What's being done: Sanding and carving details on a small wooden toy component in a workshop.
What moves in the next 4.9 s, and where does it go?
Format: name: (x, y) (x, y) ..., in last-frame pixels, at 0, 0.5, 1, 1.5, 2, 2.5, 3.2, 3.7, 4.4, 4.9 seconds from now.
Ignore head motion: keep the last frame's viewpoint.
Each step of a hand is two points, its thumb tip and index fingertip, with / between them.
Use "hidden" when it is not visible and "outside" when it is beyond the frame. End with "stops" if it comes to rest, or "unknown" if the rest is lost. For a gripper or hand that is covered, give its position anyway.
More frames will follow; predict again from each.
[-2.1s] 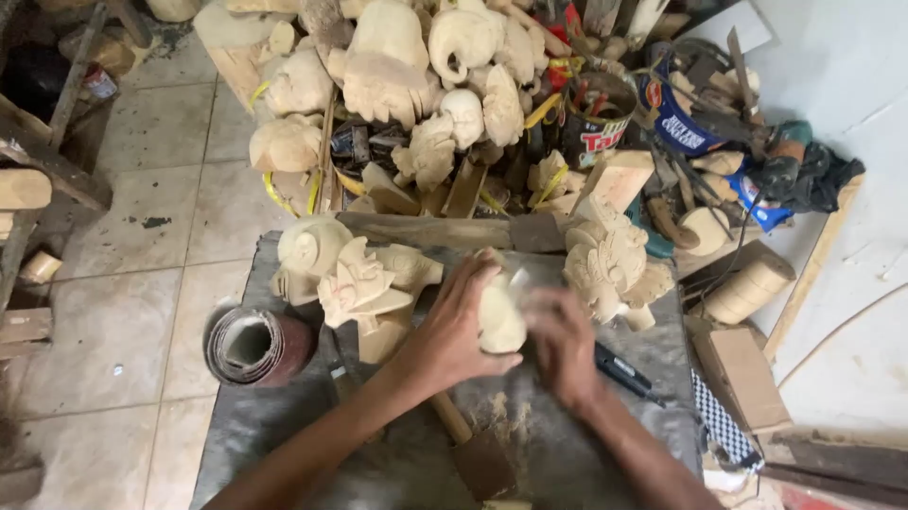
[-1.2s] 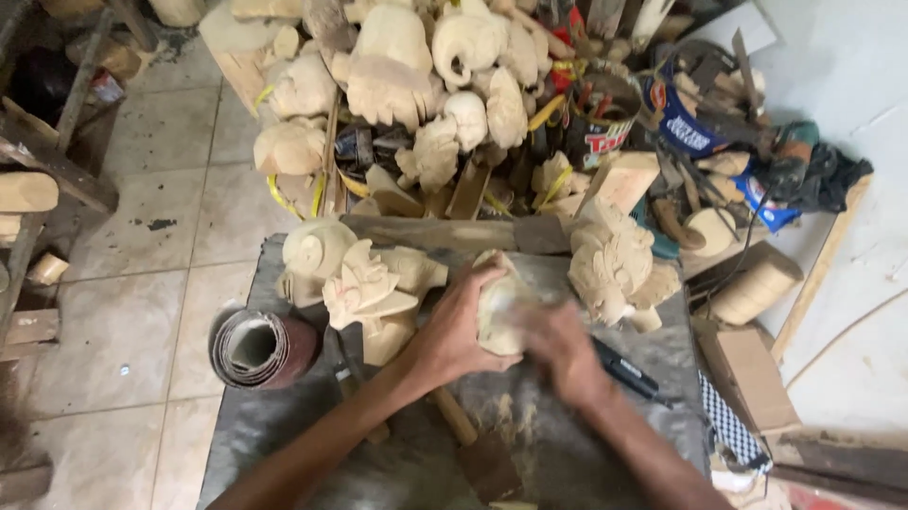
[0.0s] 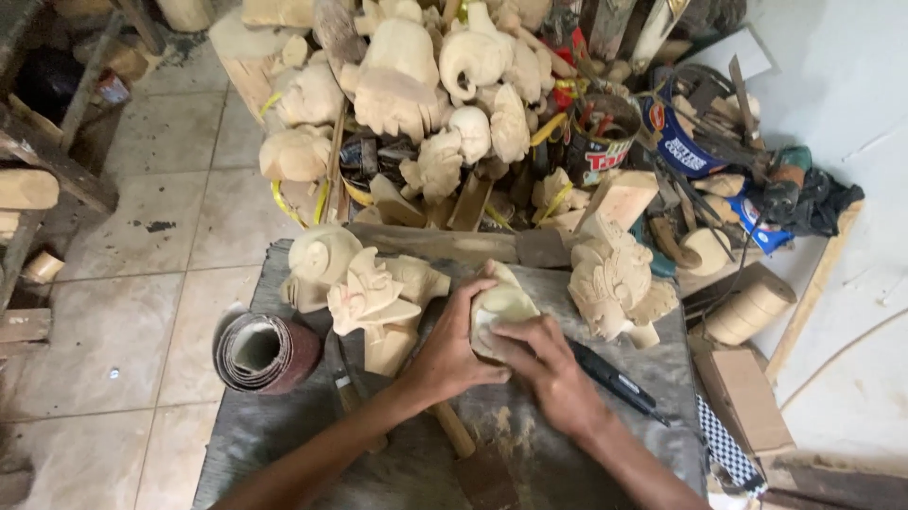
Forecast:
small folded sandpaper piece: (485, 322) (482, 306) (512, 285) (513, 283) (487, 297) (474, 316) (503, 280) (500, 285) (492, 326) (504, 342)
left hand: (513, 374)/(493, 286) (521, 370)/(489, 283) (522, 374)/(489, 283) (522, 373)/(488, 281) (519, 372)/(487, 287) (524, 369)/(485, 275) (521, 373)/(474, 269) (522, 376)/(473, 266) (519, 373)/(480, 292) (518, 377)/(482, 295)
right hand: (499, 365)/(489, 336) (506, 338)/(497, 331) (523, 318)/(512, 304) (527, 309)/(517, 295) (513, 325)/(502, 322) (494, 335)/(486, 328) (515, 307)/(505, 306) (517, 306)/(500, 294) (529, 334)/(494, 329) (554, 346)/(517, 338)

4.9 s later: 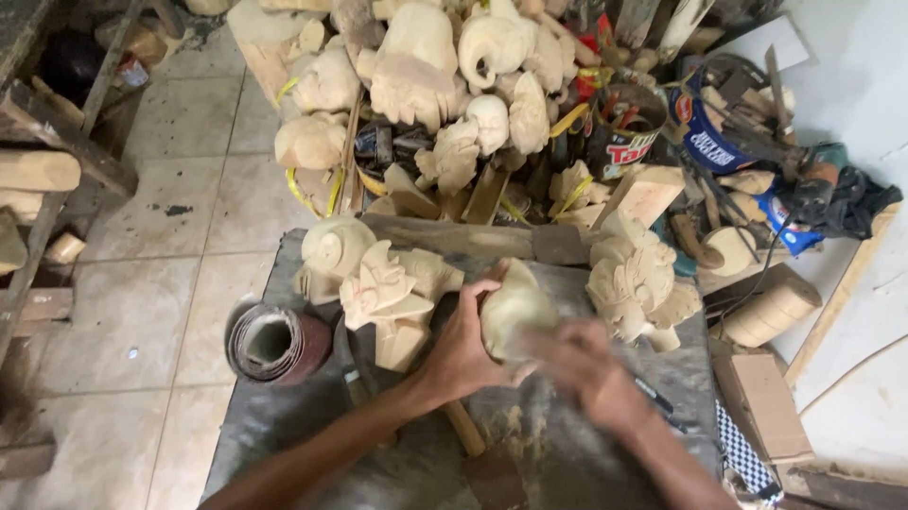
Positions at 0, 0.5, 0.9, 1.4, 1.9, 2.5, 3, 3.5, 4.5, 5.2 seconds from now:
rounded wooden puppet head: (516, 312) (515, 311) (520, 307) (516, 308) (519, 309) (525, 314) (516, 328) (517, 339) stops
small folded sandpaper piece: (519, 339) (545, 307) (513, 342) (501, 336) (574, 285) (569, 289) (565, 291) (565, 291) (597, 288) (575, 387)
left hand: (534, 375)/(499, 290) (528, 362)/(504, 279) (532, 368)/(506, 281) (524, 362)/(506, 281) (529, 369)/(507, 283) (546, 391)/(510, 277) (501, 382)/(518, 285) (490, 383)/(522, 286) (502, 379)/(532, 290) (530, 375)/(519, 295)
right hand: (571, 345)/(534, 336) (559, 341)/(543, 326) (527, 367)/(509, 356) (536, 349)/(522, 343) (592, 303)/(577, 281) (591, 309)/(576, 289) (591, 311)/(573, 289) (588, 311)/(567, 292) (615, 320)/(599, 293) (597, 412)/(575, 378)

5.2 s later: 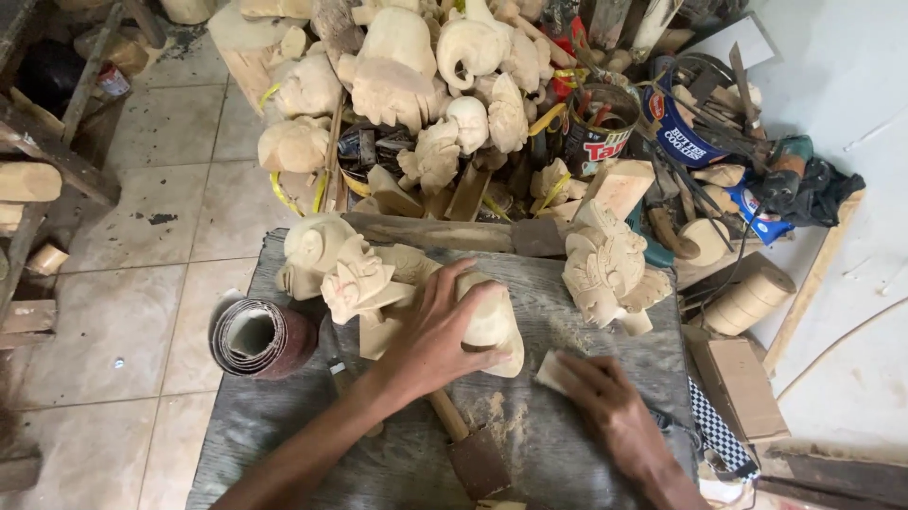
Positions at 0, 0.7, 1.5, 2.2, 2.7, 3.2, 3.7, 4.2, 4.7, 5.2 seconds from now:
small folded sandpaper piece: (553, 371) (548, 328) (506, 308) (507, 306) (502, 308) (504, 302) (514, 289) (517, 278) (522, 279) (514, 277)
left hand: (507, 360)/(495, 283) (500, 372)/(480, 276) (503, 361)/(473, 281) (508, 352)/(471, 275) (508, 342)/(480, 269) (509, 343)/(481, 267) (508, 348)/(476, 274) (508, 345)/(477, 272) stops
right hand: (575, 395)/(552, 362) (560, 343)/(550, 321) (539, 329)/(509, 316) (522, 334)/(516, 311) (513, 335)/(503, 317) (515, 331)/(503, 315) (525, 332)/(510, 314) (543, 338)/(523, 305) (530, 326)/(517, 302) (522, 322)/(507, 299)

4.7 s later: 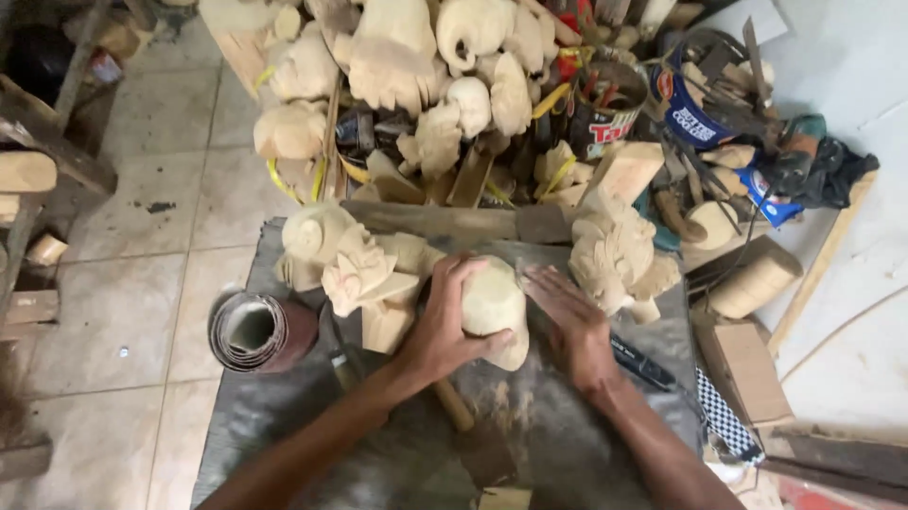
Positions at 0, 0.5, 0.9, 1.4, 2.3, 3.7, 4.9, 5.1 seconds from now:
small folded sandpaper piece: (526, 271) (519, 269) (513, 287) (513, 279) (496, 299) (494, 303) (488, 302) (519, 269)
right hand: (535, 319)/(521, 294) (527, 316)/(512, 292) (518, 342)/(506, 304) (528, 319)/(508, 304) (522, 336)/(504, 308) (527, 327)/(509, 304) (518, 324)/(500, 307) (526, 300)/(511, 283)

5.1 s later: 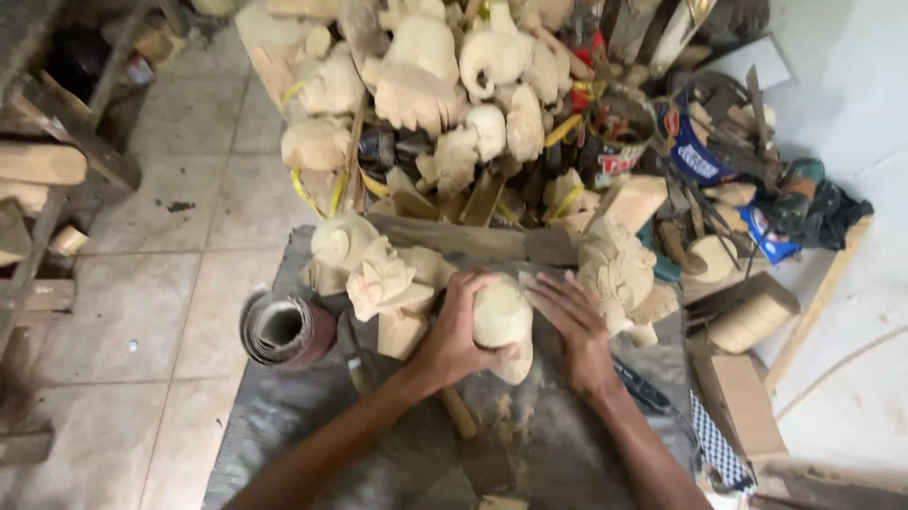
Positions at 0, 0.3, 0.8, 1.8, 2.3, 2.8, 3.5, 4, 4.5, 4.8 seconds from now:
small folded sandpaper piece: (529, 282) (529, 287) (542, 292) (524, 309) (525, 308) (532, 308) (542, 299) (545, 295) (532, 309) (549, 300)
right hand: (534, 311)/(521, 295) (545, 306)/(524, 286) (559, 310)/(548, 295) (532, 331)/(516, 323) (529, 331)/(509, 322) (534, 333)/(518, 319) (543, 322)/(522, 312) (560, 343)/(533, 311) (533, 346)/(523, 326) (548, 327)/(532, 306)

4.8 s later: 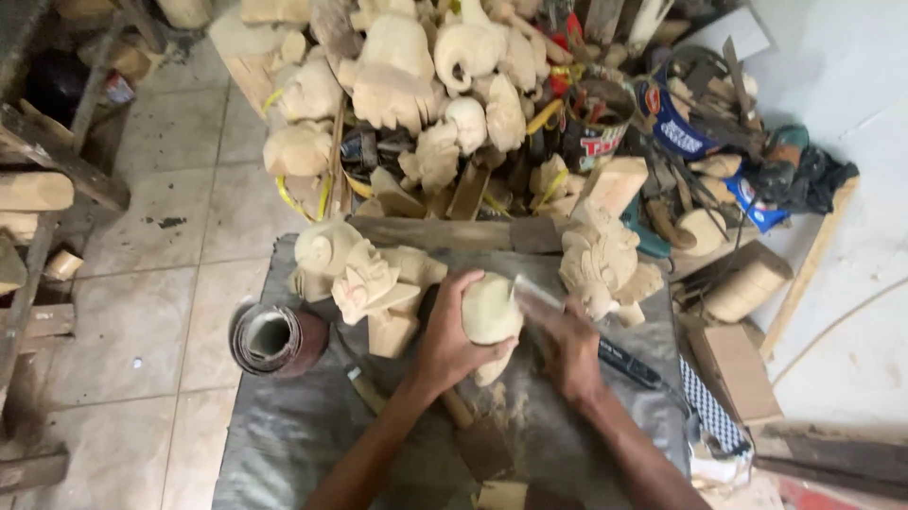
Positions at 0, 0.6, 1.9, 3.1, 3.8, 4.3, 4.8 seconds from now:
small folded sandpaper piece: (532, 292) (509, 313) (521, 291) (512, 304) (525, 282) stops
right hand: (533, 319)/(515, 299) (513, 347)/(493, 335) (531, 313)/(514, 292) (525, 332)/(508, 309) (545, 307)/(522, 291) (542, 309)/(515, 287) (541, 319)/(512, 293)

